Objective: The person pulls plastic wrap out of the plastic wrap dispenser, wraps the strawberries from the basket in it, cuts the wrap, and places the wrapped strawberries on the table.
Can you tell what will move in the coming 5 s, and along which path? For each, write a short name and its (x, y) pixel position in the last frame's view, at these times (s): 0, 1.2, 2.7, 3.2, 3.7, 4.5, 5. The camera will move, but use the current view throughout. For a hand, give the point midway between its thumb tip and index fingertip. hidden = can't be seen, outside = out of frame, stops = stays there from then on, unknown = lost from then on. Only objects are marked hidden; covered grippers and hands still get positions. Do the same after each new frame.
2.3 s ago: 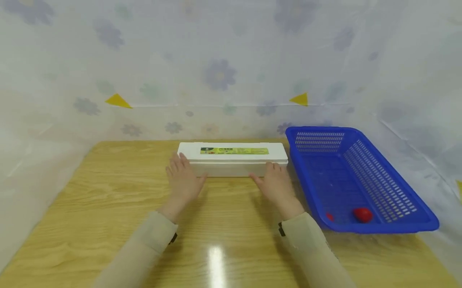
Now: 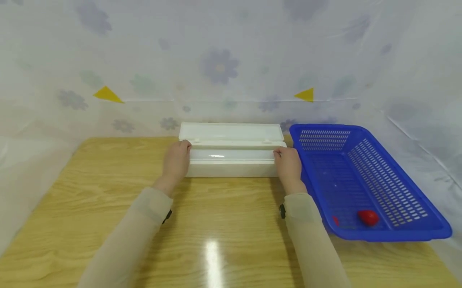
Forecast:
sheet of clear plastic wrap: hidden hidden (236, 172) (237, 197) (236, 203) (236, 207) (236, 209)
left hand: (192, 148) (188, 148) (172, 183) (174, 226) (179, 244) (183, 250) (186, 254)
right hand: (277, 152) (284, 144) (319, 173) (310, 222) (295, 239) (291, 252) (301, 263)

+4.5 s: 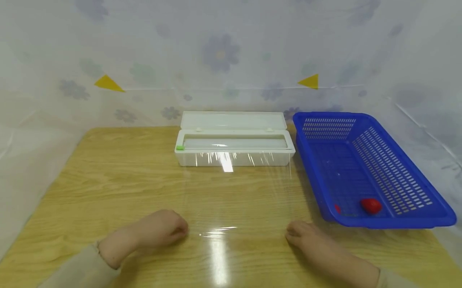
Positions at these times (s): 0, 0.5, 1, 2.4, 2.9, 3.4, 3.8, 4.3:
red strawberry: (370, 206) (370, 206) (370, 206) hidden hidden (315, 179) (253, 206) (235, 210)
right hand: (292, 240) (302, 250) (325, 256) unknown

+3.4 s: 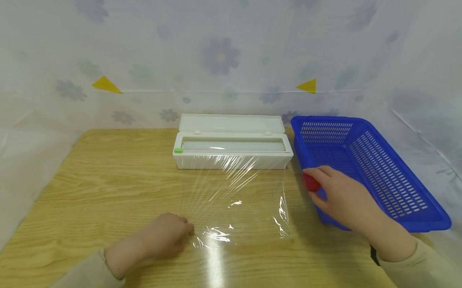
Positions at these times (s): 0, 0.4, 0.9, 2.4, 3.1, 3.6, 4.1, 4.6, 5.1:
sheet of clear plastic wrap: (236, 200) (235, 200) (234, 200) (233, 190) (233, 190) (234, 189) (234, 187) stops
red strawberry: (312, 182) (251, 208) (233, 213) (235, 212) (236, 211) (236, 209) (236, 207) stops
left hand: (188, 240) (187, 241) (187, 242) (188, 208) (222, 226) (230, 210) (232, 204) stops
right hand: (309, 185) (253, 210) (235, 214) (232, 217) (233, 209) (235, 203) (239, 192) (248, 207) (253, 201)

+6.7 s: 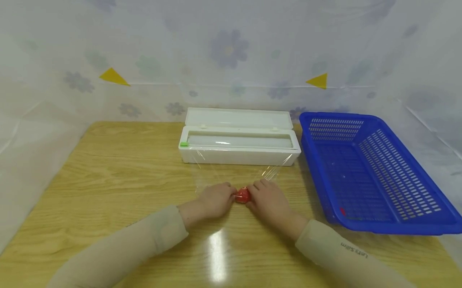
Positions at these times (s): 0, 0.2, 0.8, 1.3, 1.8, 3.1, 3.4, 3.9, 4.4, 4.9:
sheet of clear plastic wrap: (240, 177) (241, 176) (241, 174) (241, 171) (242, 168) (242, 168) (242, 168) (239, 169) (236, 171) (226, 171)
red strawberry: (243, 195) (243, 194) (243, 189) (244, 184) (242, 179) (244, 175) (243, 177) (244, 175) (235, 176) (235, 176)
left hand: (238, 196) (238, 196) (235, 181) (238, 183) (236, 177) (234, 172) (234, 173) (200, 161) (198, 162) (194, 158)
right hand: (249, 197) (249, 196) (249, 192) (250, 186) (251, 191) (258, 178) (256, 181) (256, 180) (251, 170) (239, 164)

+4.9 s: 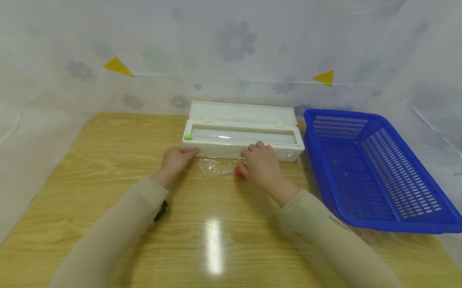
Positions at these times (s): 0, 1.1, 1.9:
right hand: (243, 159) (197, 142) (224, 140)

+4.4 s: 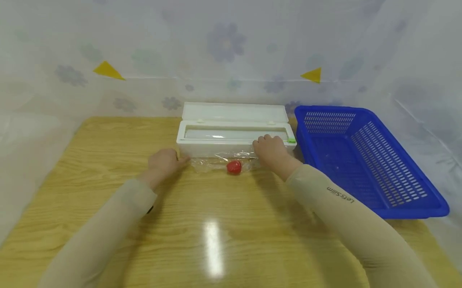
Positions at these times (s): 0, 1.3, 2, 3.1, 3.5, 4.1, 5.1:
sheet of clear plastic wrap: (230, 164) (233, 168) (234, 175) (233, 161) (229, 156) (234, 151) (237, 155)
red strawberry: (234, 167) (234, 170) (233, 176) (235, 161) (229, 156) (232, 148) (236, 155)

